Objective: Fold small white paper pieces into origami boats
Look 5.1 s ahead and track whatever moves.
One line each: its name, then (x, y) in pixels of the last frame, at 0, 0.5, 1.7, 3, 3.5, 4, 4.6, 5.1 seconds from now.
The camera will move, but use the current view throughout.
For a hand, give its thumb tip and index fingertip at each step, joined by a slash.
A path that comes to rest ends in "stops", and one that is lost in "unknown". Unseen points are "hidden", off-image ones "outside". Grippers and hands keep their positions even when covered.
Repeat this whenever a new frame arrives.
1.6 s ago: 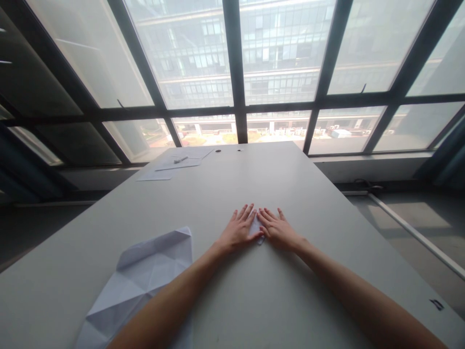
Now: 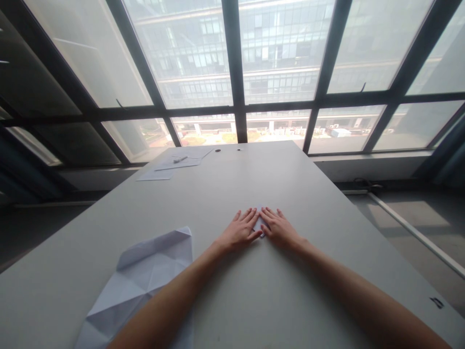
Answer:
left hand: (263, 233)/(262, 213) (257, 224)/(260, 212) (244, 220)/(253, 213) (251, 224)/(256, 213) (252, 216)/(255, 214) (250, 219)/(254, 206) (260, 228)/(258, 211) (258, 226)/(252, 210)

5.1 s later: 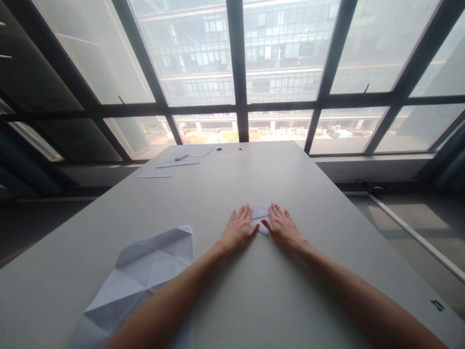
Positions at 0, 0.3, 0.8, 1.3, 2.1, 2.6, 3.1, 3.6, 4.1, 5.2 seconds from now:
left hand: (258, 225)/(253, 209) (258, 225)/(253, 209) (257, 225)/(261, 212) (257, 225)/(265, 217) (257, 225)/(264, 219) (258, 228)/(264, 221) (259, 226)/(262, 223) (254, 220)/(250, 210) (254, 221)/(252, 215) (253, 222)/(255, 213)
right hand: (262, 220)/(269, 207) (264, 219)/(269, 207) (267, 220)/(264, 206) (266, 218)/(265, 221) (266, 218)/(265, 221) (266, 217)/(263, 210) (270, 216)/(264, 210) (269, 218)/(267, 207) stops

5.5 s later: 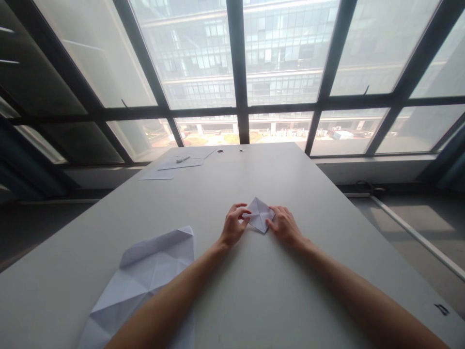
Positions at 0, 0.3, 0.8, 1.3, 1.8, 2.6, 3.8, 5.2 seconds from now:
left hand: (250, 217)/(252, 214) (246, 212)/(248, 209) (251, 214)/(250, 206) (249, 212)/(252, 212) (253, 224)/(262, 213) (263, 231)/(260, 213) (259, 228)/(255, 211) (257, 223)/(251, 216)
right hand: (268, 219)/(268, 208) (270, 216)/(266, 207) (274, 211)/(269, 201) (270, 212)/(268, 211) (274, 222)/(263, 221) (261, 226)/(267, 210) (264, 224)/(268, 209) (264, 224)/(261, 215)

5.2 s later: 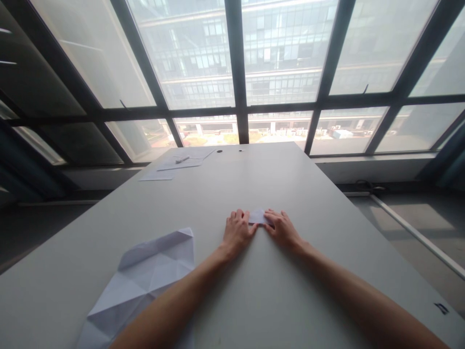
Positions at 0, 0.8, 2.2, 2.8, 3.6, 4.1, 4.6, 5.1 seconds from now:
small folded white paper boat: (257, 217) (262, 216) (258, 232) (259, 227) (256, 225) (258, 231) (258, 219) (258, 228)
left hand: (257, 224)/(251, 216) (257, 221)/(254, 221) (254, 220)/(259, 217) (256, 225)/(256, 218) (258, 225)/(254, 218) (262, 227)/(259, 229) (263, 225)/(262, 221) (257, 215)/(257, 224)
right hand: (264, 225)/(261, 216) (265, 220)/(264, 213) (261, 228)/(258, 224) (261, 228)/(261, 215) (262, 224)/(263, 220) (262, 221)/(260, 220) (260, 224)/(260, 218) (261, 227)/(261, 225)

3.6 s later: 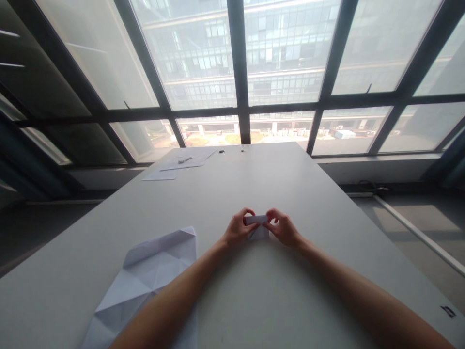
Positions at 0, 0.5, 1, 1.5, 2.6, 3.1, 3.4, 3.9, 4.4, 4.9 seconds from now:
small folded white paper boat: (258, 225) (260, 230) (260, 219) (260, 228) (262, 232) (263, 233) (262, 233) (262, 231) (262, 217) (261, 209)
left hand: (260, 224)/(256, 218) (264, 226)/(261, 229) (266, 224)/(264, 221) (259, 215)/(259, 224) (263, 222)/(260, 228) (263, 221)/(259, 230) (264, 221)/(258, 230) (262, 219)/(258, 227) (251, 210)/(252, 210) (242, 204)/(241, 207)
right hand: (264, 224)/(265, 219) (264, 221)/(262, 219) (263, 223)/(263, 217) (263, 227)/(263, 225) (262, 222)/(267, 228) (263, 221)/(268, 229) (264, 222)/(268, 229) (265, 219)/(269, 227) (275, 208)/(274, 211) (283, 203)/(283, 204)

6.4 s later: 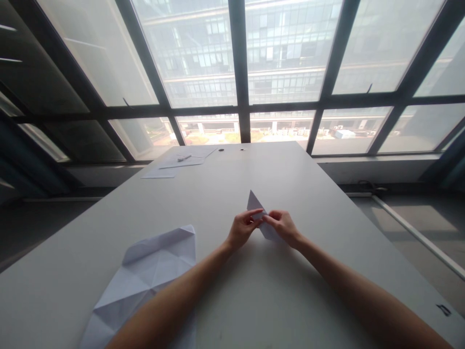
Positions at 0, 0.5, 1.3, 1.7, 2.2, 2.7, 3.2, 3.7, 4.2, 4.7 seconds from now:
small folded white paper boat: (262, 216) (263, 219) (264, 223) (264, 227) (263, 227) (263, 227) (266, 220) (258, 218) (259, 222) (263, 223)
right hand: (262, 216)/(266, 223) (263, 216)/(265, 224) (260, 224)/(261, 227) (261, 223)/(267, 230) (261, 223)/(267, 230) (262, 219)/(269, 228) (262, 217)/(265, 220) (263, 218)/(266, 219) (267, 218)/(273, 220) (269, 219)/(272, 216)

